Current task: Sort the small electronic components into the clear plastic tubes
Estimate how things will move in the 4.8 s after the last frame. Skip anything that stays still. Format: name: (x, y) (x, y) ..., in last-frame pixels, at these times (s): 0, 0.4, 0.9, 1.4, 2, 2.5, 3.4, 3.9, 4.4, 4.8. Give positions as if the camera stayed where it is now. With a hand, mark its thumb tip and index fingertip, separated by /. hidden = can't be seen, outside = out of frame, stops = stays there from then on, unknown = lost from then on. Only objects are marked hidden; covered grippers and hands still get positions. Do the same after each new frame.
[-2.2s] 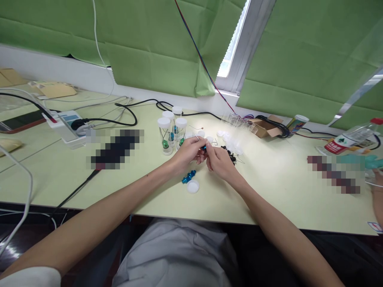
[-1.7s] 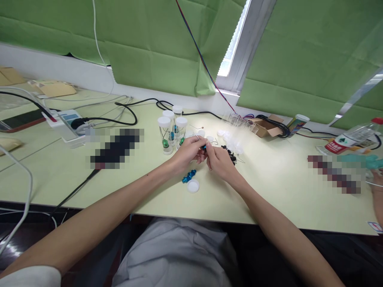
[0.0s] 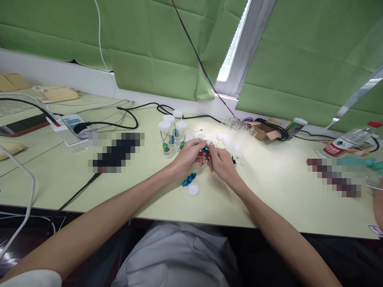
right hand: (210, 142)/(210, 167) (205, 144)/(206, 164) (208, 143)/(209, 164) (207, 143)/(210, 157) (207, 144)/(210, 156) (213, 138)/(211, 157) (214, 138)/(212, 159) (208, 141)/(211, 156) (206, 143)/(211, 155) (208, 142)/(208, 157)

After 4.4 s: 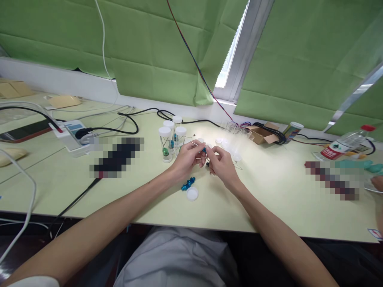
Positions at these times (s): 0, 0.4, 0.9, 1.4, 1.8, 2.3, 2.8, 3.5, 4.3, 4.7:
right hand: (205, 148)/(210, 159) (207, 147)/(208, 162) (207, 146)/(207, 164) (206, 147)/(206, 165) (206, 148)/(207, 165) (206, 148)/(207, 166) (206, 149)/(207, 168) (206, 148)/(207, 167) (206, 148)/(208, 169) (205, 148)/(205, 170)

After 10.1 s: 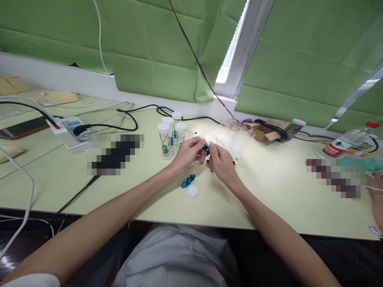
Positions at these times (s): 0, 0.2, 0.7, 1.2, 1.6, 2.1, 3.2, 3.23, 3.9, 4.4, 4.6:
right hand: (209, 142)/(209, 158) (206, 144)/(209, 156) (210, 142)/(210, 160) (209, 142)/(209, 159) (204, 146)/(210, 159) (203, 146)/(209, 160) (204, 148)/(206, 163) stops

